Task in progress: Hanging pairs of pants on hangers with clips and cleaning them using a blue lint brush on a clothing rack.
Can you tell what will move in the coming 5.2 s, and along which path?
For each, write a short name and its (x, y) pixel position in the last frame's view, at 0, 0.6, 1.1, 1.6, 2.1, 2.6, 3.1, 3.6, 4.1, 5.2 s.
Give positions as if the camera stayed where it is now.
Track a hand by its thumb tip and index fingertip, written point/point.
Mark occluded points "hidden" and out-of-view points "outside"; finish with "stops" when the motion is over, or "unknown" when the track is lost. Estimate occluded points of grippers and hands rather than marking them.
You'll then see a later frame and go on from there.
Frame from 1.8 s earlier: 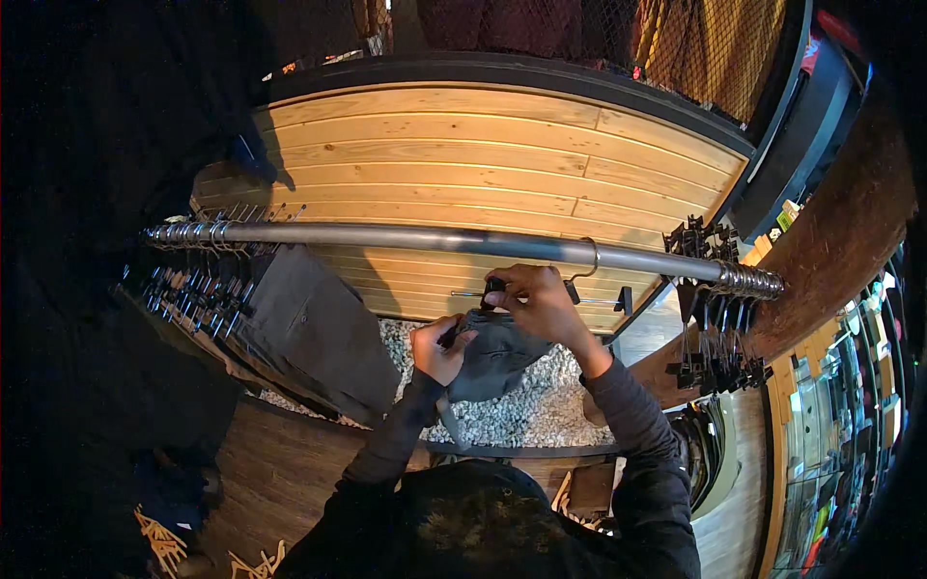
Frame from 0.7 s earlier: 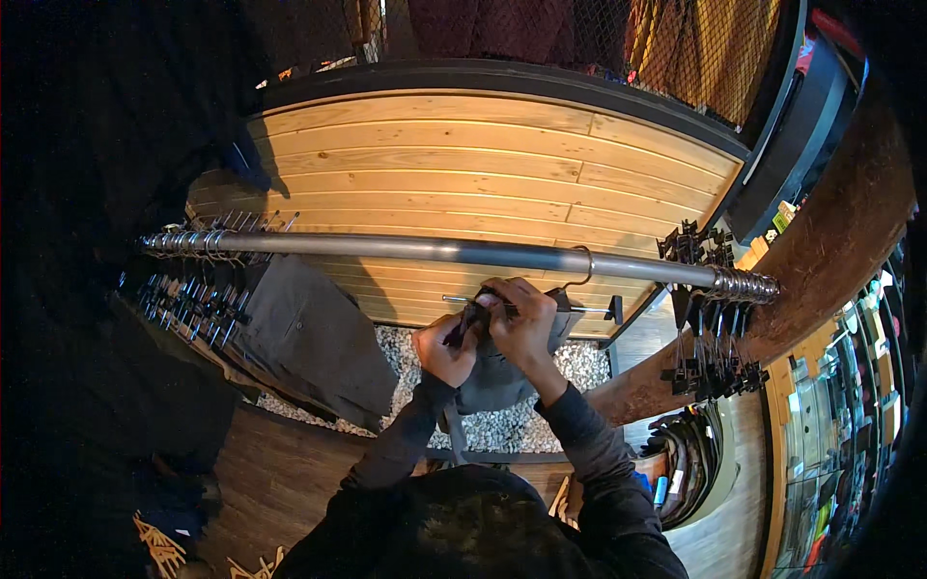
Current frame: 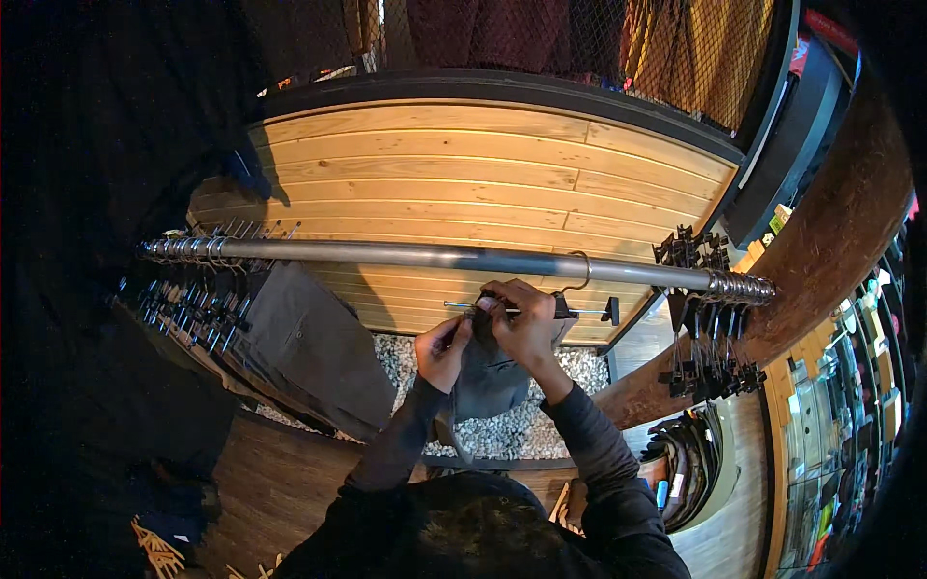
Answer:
gray pants: (490, 382) (488, 375) (490, 380) (489, 381) (479, 356) (473, 358) (484, 367) (495, 365) (484, 353) (492, 368)
black clip hanger: (559, 305) (558, 306) (562, 306) (556, 302) (526, 306) stops
left hand: (468, 325)/(467, 313) (464, 323)/(460, 309) (472, 328)/(470, 316) (470, 334)/(470, 314) (442, 318)/(438, 306) (437, 315)/(435, 302) (433, 313)/(430, 301) (451, 314)/(448, 311) (442, 311)/(443, 301) (459, 312)/(456, 304)
right hand: (488, 300)/(487, 287) (485, 294)/(487, 285) (488, 300)/(489, 291) (484, 303)/(486, 288) (530, 349)/(543, 328) (540, 330)/(548, 296) (543, 343)/(560, 332) (551, 331)/(564, 312) (519, 311)/(526, 295) (524, 314)/(532, 302)

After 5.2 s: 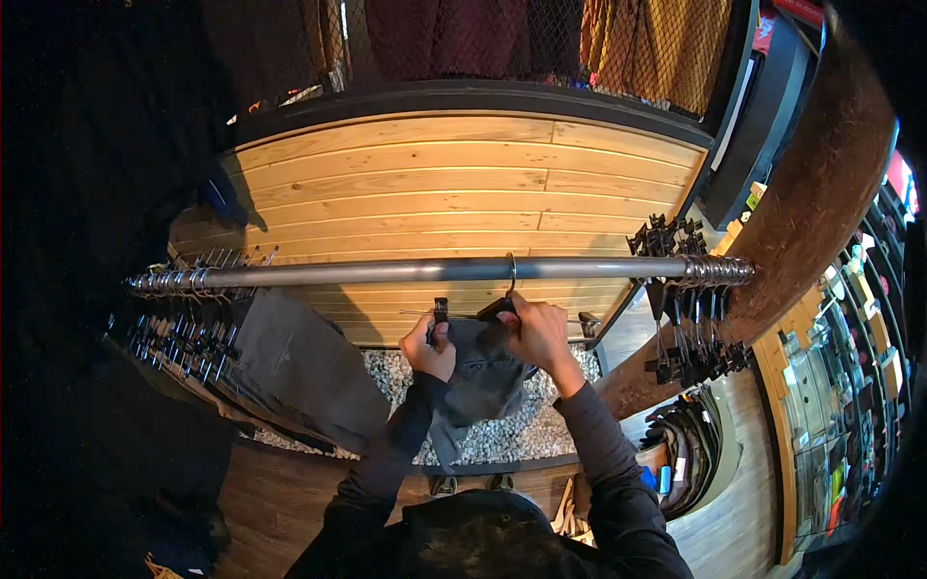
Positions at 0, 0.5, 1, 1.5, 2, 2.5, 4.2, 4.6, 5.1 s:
gray pants: (479, 373) (475, 357) (474, 356) (476, 363) (471, 361) (463, 360) (507, 372) (501, 387) (498, 391)
black clip hanger: (500, 308) (497, 306) (491, 310) (491, 309) (485, 308) (482, 310) (485, 309) (476, 312) (470, 311)
left hand: (441, 322)/(438, 315) (434, 316)/(435, 312) (433, 315)/(419, 301) (432, 320)/(427, 298) (426, 320)/(422, 298) (423, 320)/(419, 300) (473, 331)/(457, 309) (552, 333)/(526, 312) (549, 334)/(526, 301)
right hand: (505, 318)/(512, 305) (525, 332)/(532, 295) (571, 337)/(576, 316) (582, 309)/(583, 292) (579, 303)/(560, 312) (545, 309)/(530, 313) (537, 346)/(559, 312) (544, 350)/(560, 313) (544, 353)/(554, 317)

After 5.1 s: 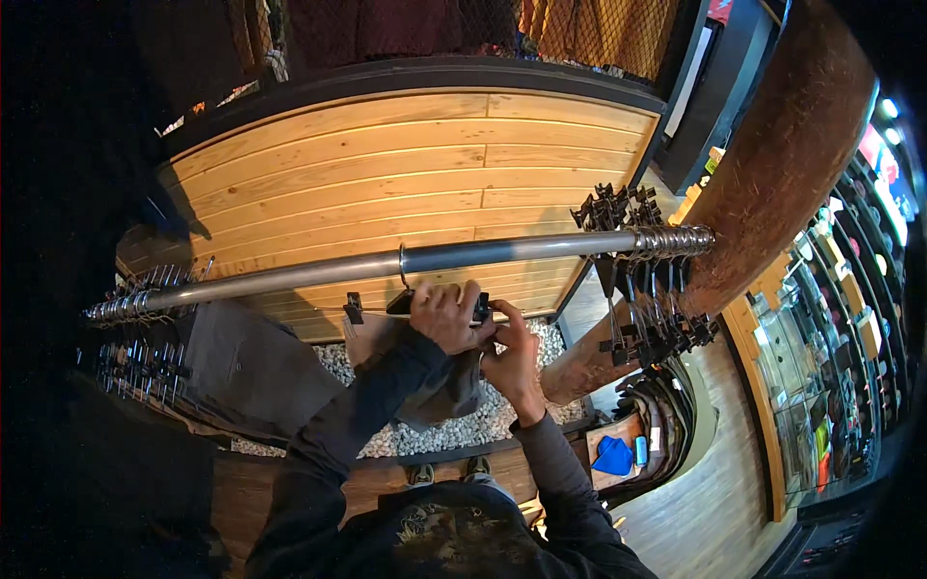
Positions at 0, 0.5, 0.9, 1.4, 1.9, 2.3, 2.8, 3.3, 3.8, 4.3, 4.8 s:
gray pants: (443, 385) (386, 373) (377, 370) (384, 372) (447, 384) (446, 380) (438, 374) (437, 375) (442, 381) (442, 380) (429, 366)
left hand: (492, 319)/(464, 287) (481, 322)/(441, 300) (480, 325)/(438, 300) (484, 327)/(450, 306) (484, 327)/(447, 318) (474, 318)/(441, 297) (466, 309)/(476, 286) (460, 306)/(474, 291) (457, 306)/(469, 288) (469, 311)/(471, 287) (414, 344)/(403, 327)
right hand: (488, 340)/(494, 303) (478, 341)/(478, 323) (477, 339)/(483, 303) (484, 335)/(502, 302) (490, 337)/(498, 310) (489, 336)/(495, 307) (488, 338)/(497, 307) (488, 337)/(500, 298) (493, 330)/(507, 288) (501, 319)/(525, 291) (506, 343)/(523, 317)

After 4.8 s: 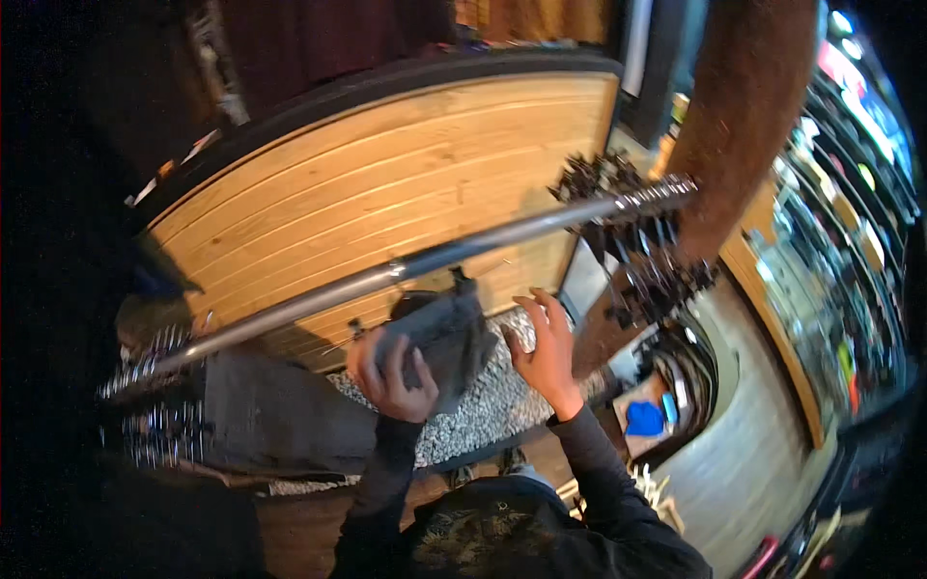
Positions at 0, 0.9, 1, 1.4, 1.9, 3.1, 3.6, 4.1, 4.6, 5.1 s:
gray pants: (442, 345) (442, 345) (442, 345) (442, 345) (442, 345) (441, 356) (418, 339) (415, 344) (423, 342) (438, 328)
black clip hanger: (410, 303) (410, 303) (410, 303) (410, 303) (410, 303) (410, 299) (408, 296) (410, 296) (419, 296) (423, 288)
blue lint brush: (669, 408) (669, 408) (669, 408) (661, 399) (644, 413) (467, 299) (461, 299) (461, 313) (459, 338) (443, 356)
left hand: (423, 347)/(407, 332) (630, 428)/(636, 422) (630, 422)/(635, 416) (613, 417)/(618, 410) (568, 432)/(572, 424) (388, 327)/(387, 303) (401, 322)/(382, 301) (393, 330)/(369, 313) (400, 329)/(375, 312) (414, 320)/(389, 302)
right hand: (512, 326)/(523, 297) (643, 444)/(656, 435) (644, 434)/(657, 425) (656, 411)/(663, 403) (632, 419)/(651, 411) (472, 315)/(485, 283) (459, 316)/(480, 297) (458, 320)/(466, 315) (451, 344)/(464, 335) (431, 364)/(442, 362)

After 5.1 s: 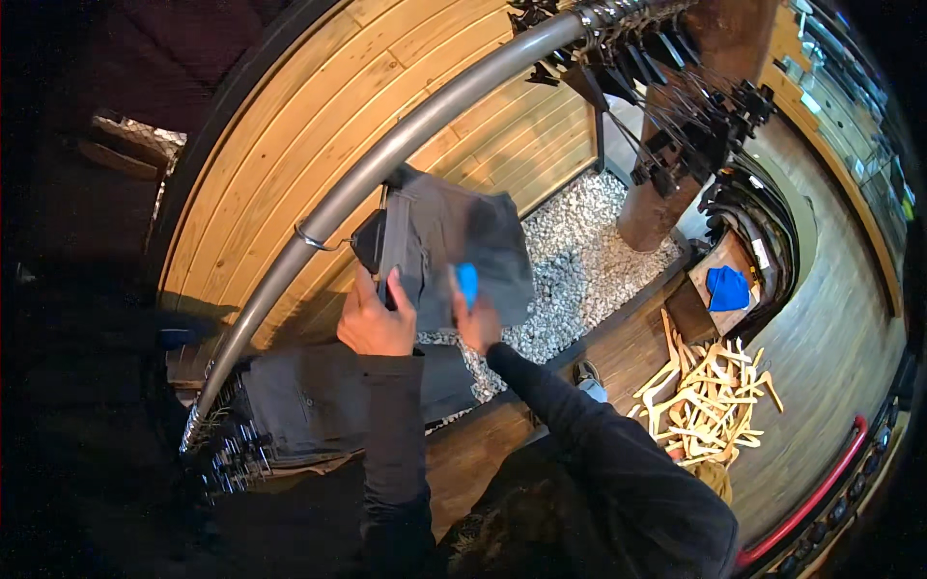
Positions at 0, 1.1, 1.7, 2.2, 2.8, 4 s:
gray pants: (456, 253) (340, 274) (344, 329) (361, 347) (348, 340) (473, 250)
blue lint brush: (466, 285) (523, 278) (493, 294) (518, 314) (536, 345) (457, 253)
left hand: (395, 270)/(359, 262) (489, 344)/(494, 326) (480, 362)/(482, 348) (488, 365)/(489, 357) (486, 378)/(491, 368) (440, 304)/(344, 261)
right hand: (459, 297)/(473, 289) (516, 292)/(536, 278) (491, 305)/(505, 294) (513, 324)/(522, 314) (530, 359)/(540, 346) (471, 277)/(463, 227)

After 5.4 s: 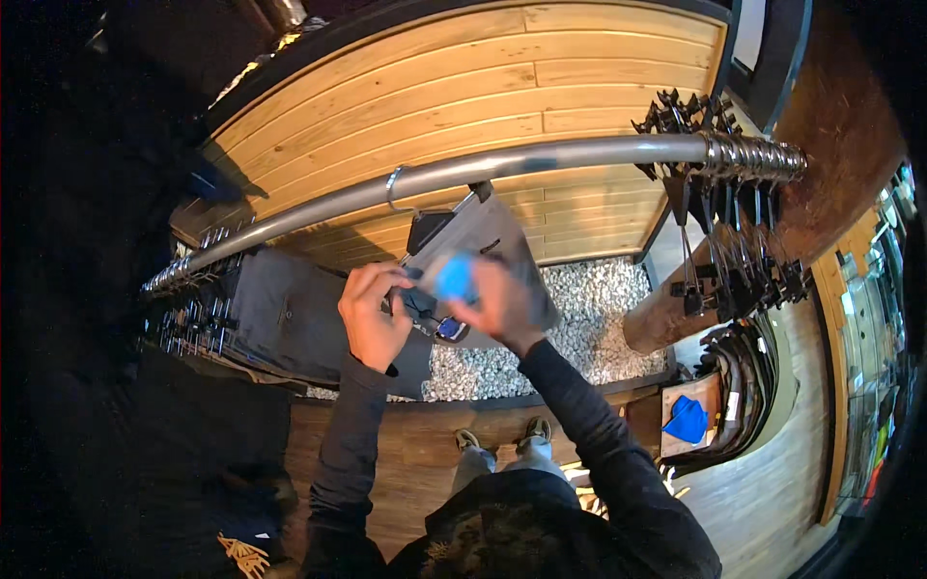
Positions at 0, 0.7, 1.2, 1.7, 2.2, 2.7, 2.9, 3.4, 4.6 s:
gray pants: (490, 261) (418, 289) (345, 272) (348, 266) (375, 277) (396, 268) stops
blue lint brush: (453, 278) (523, 314) (512, 342) (511, 355) (526, 366) (583, 401) (624, 436) (700, 417) (660, 462)
left hand: (393, 294)/(401, 284) (439, 296)/(440, 295) (469, 353)/(474, 343) (457, 365)/(474, 357) (481, 379)/(497, 359) (527, 422)/(545, 403) (550, 442)/(571, 427) (614, 437)/(636, 423) (465, 385)/(466, 347)
right hand: (470, 273)/(494, 250) (500, 316)/(506, 325) (500, 342)/(506, 346) (501, 353)/(504, 358) (509, 365)/(520, 361) (569, 401)/(590, 404) (611, 439)/(636, 441) (688, 427)/(707, 424) (495, 255)/(496, 218)

